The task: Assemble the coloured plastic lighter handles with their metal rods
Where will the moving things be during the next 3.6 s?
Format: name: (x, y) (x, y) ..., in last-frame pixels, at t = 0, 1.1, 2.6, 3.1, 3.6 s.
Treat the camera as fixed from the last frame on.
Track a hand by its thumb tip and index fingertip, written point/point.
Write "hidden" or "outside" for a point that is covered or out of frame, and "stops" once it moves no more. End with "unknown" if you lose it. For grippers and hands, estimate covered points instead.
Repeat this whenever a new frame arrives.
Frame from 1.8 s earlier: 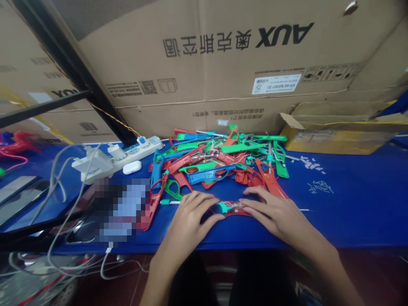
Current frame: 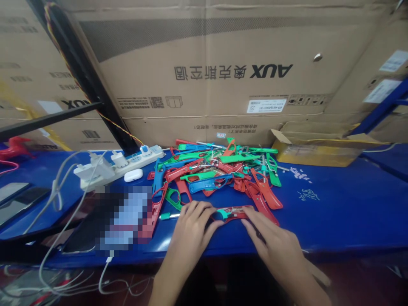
red lighter body with metal rod: (229, 214) (232, 217) (227, 217) (227, 232) (219, 256)
red lighter handle cover half: (261, 204) (245, 215) (235, 217) (240, 246) (223, 274)
left hand: (221, 221)/(219, 213) (215, 218)/(222, 206) (207, 213)/(212, 211) (184, 225)/(184, 200) (217, 230)/(229, 244)
right hand: (253, 223)/(244, 209) (262, 219)/(256, 204) (248, 218)/(238, 207) (250, 257)/(243, 249) (279, 237)/(267, 206)

